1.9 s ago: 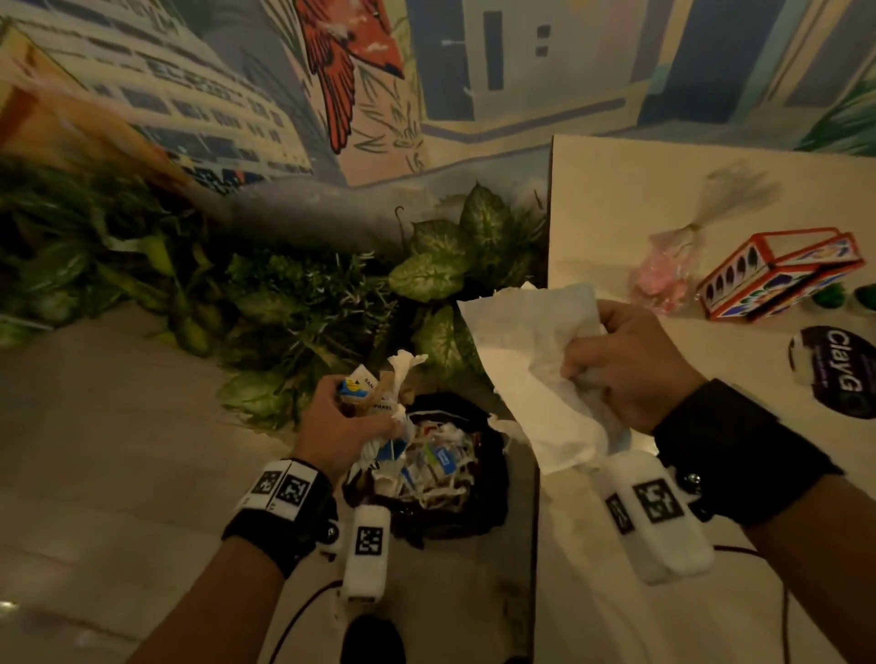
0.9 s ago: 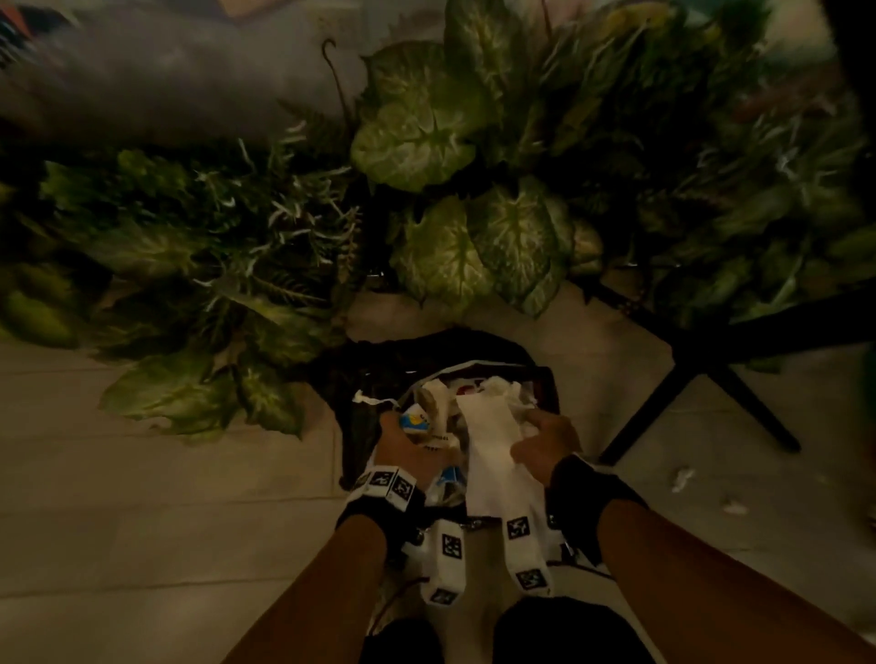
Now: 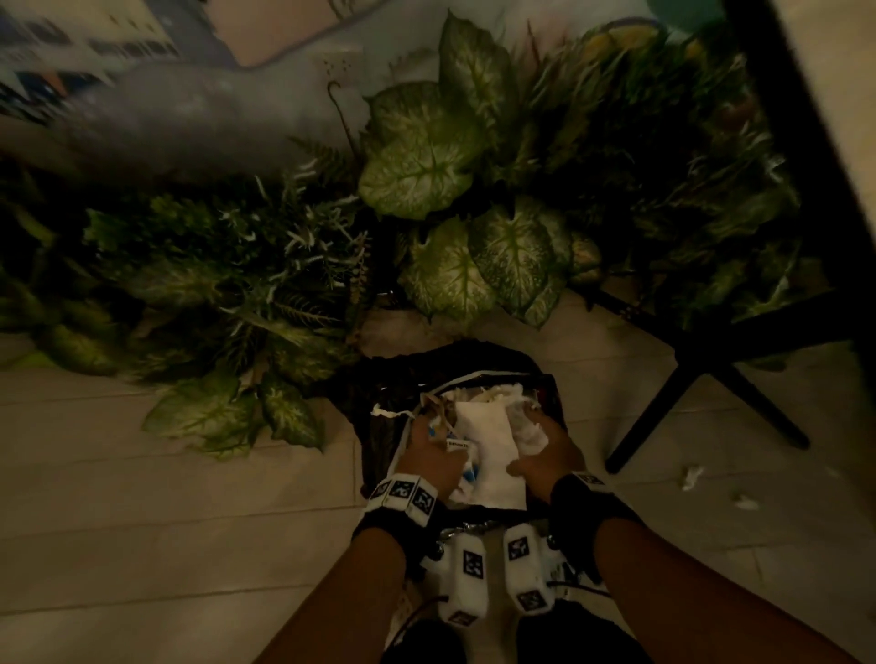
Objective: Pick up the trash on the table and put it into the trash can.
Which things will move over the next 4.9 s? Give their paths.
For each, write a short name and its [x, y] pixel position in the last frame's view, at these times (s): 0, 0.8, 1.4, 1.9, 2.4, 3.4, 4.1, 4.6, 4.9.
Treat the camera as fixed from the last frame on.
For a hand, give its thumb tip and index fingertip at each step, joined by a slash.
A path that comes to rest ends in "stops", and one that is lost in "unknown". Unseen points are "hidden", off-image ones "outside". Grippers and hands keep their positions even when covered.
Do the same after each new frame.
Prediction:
left hand: [462, 449]/[431, 412] outside outside outside outside outside outside unknown

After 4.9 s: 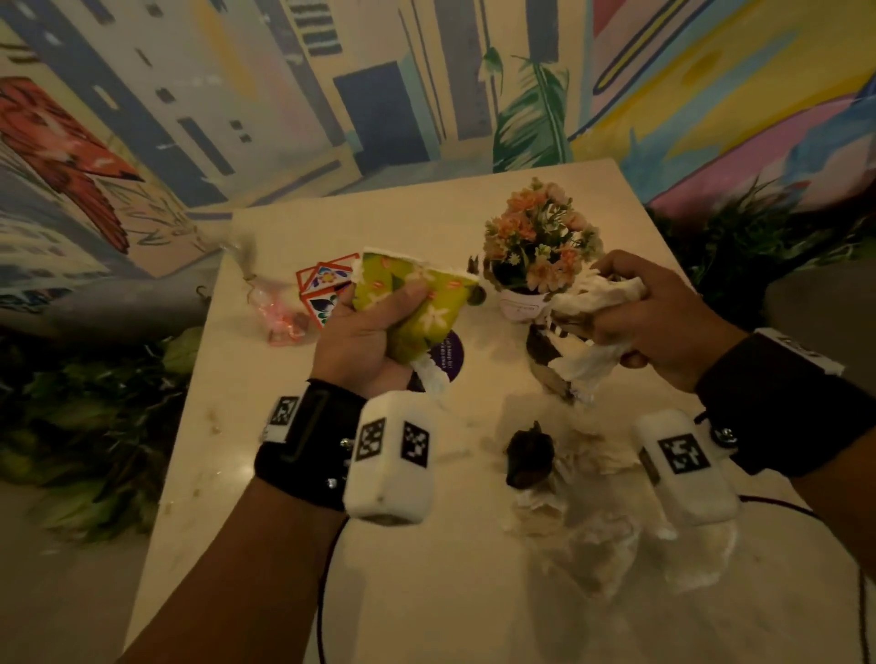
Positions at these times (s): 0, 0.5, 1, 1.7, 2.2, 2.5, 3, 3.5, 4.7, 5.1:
flattened yellow-green paper cup: [411, 301] outside outside [139, 468] [217, 527] [221, 526] [173, 541] [173, 541] hidden hidden
crumpled white tissue: [591, 322] [142, 439] outside [172, 513] [244, 510] [247, 508] [218, 517] [218, 517] hidden hidden
left hand: [426, 288]/[422, 274] outside outside [140, 458]/[145, 456] [211, 523]/[209, 521] [220, 523]/[207, 512] [119, 543]/[127, 525] [17, 499]/[20, 498] [482, 398]/[479, 360] [587, 491]/[568, 380]
right hand: [593, 328]/[591, 290] [214, 441]/[198, 394] [16, 509]/outside [168, 531]/[190, 510] [237, 531]/[253, 520] [209, 564]/[259, 519] [161, 539]/[207, 506] outside [609, 558]/[634, 452] [645, 566]/[641, 422]

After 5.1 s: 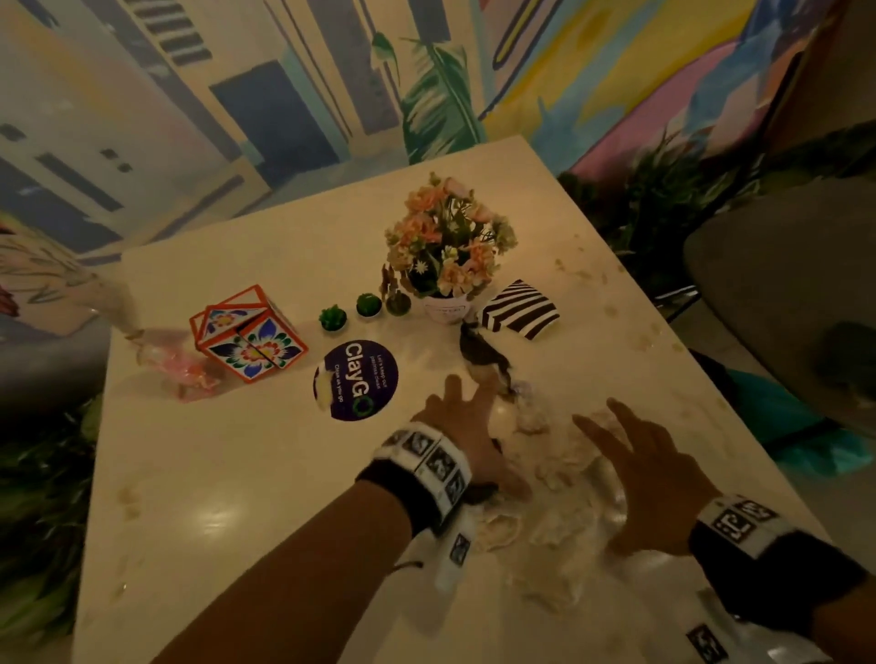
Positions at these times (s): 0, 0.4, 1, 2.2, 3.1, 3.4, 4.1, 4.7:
stained crumpled napkins: [558, 507] [571, 478] [558, 443] [534, 371] [486, 333] [509, 298] [526, 451] [523, 439]
black crumpled scrap: [489, 463] [501, 458] [516, 501] [491, 390] hidden hidden hidden hidden
dark brown and white wrapper scrap: [485, 356] [485, 356] [485, 356] [490, 371] [425, 416] [427, 427] [443, 473] [484, 531]
black-and-white striped paper cup: [520, 309] [520, 309] [520, 309] [520, 309] [501, 303] hidden hidden hidden
left hand: [533, 498]/[502, 380] [585, 590]/[552, 440] [540, 563]/[548, 521] [531, 461]/[513, 401] [406, 414]/[418, 409] [407, 425]/[421, 415] [459, 479]/[442, 460] [466, 537]/[472, 503]
right hand: [603, 559]/[579, 410] [590, 481]/[545, 402] [569, 418]/[544, 411] [567, 362]/[559, 348] [506, 336]/[499, 306] [537, 296]/[532, 280] [556, 453]/[529, 421] [533, 440]/[526, 414]

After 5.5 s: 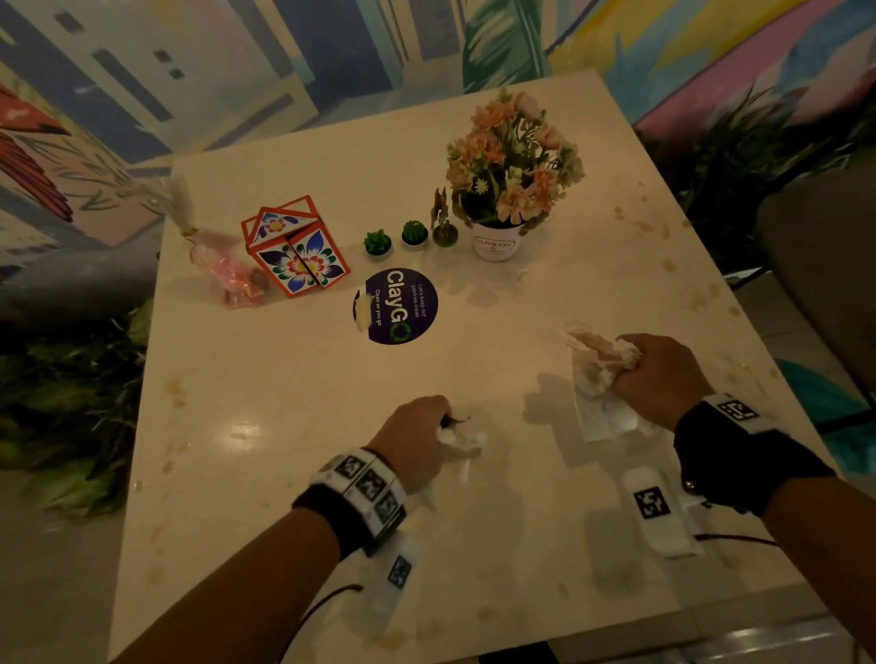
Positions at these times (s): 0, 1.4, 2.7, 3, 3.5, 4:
stained crumpled napkins: [602, 372] [277, 504] outside [2, 544] [204, 479] [234, 470]
dark brown and white wrapper scrap: [460, 435] [180, 438] [22, 488] [19, 507] [159, 482] hidden
left hand: [467, 441]/[447, 431] [194, 441]/[199, 436] [20, 497]/[22, 500] [9, 515]/[16, 511] [151, 487]/[155, 482] [206, 481]/[202, 458]
right hand: [613, 373]/[608, 373] [298, 524]/[310, 517] outside [20, 542]/outside [206, 492]/[230, 478] [208, 504]/[261, 466]

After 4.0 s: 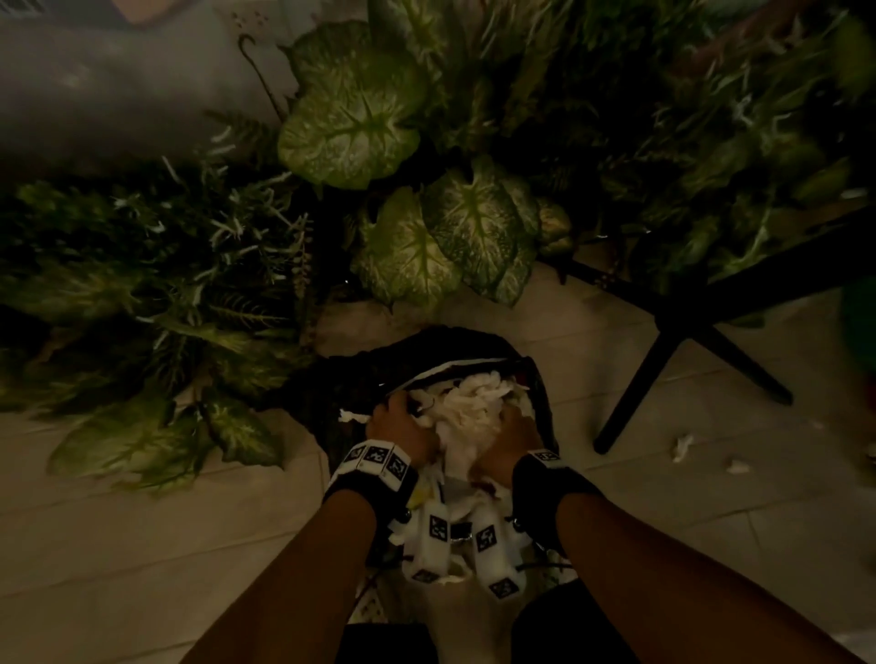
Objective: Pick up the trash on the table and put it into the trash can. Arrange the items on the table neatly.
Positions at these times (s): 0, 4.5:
stained crumpled napkins: [468, 413] [634, 542]

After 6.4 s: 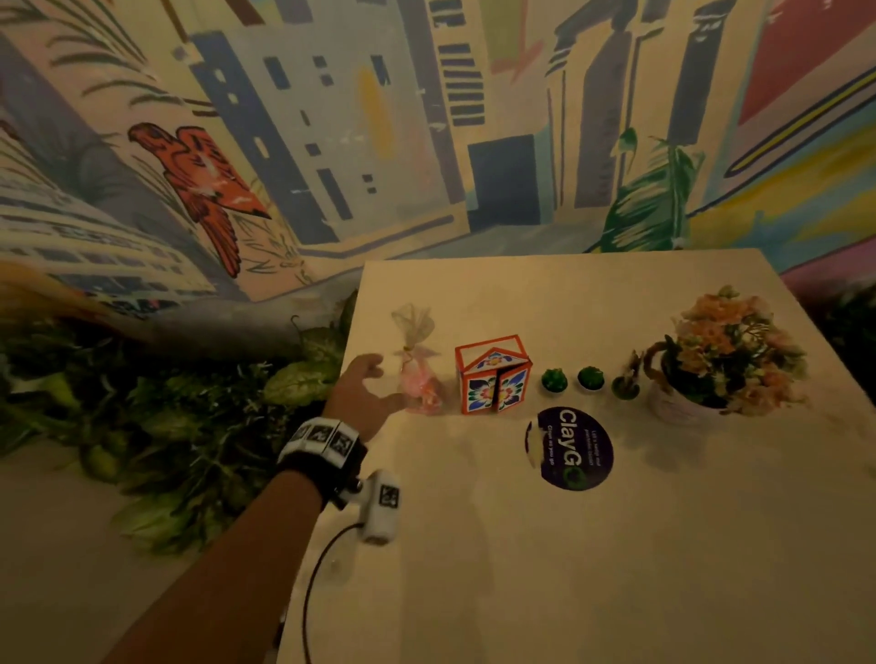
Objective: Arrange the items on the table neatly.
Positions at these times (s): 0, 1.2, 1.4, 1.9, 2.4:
pink candy gift bag: [419, 383] [445, 301] [454, 273] stops

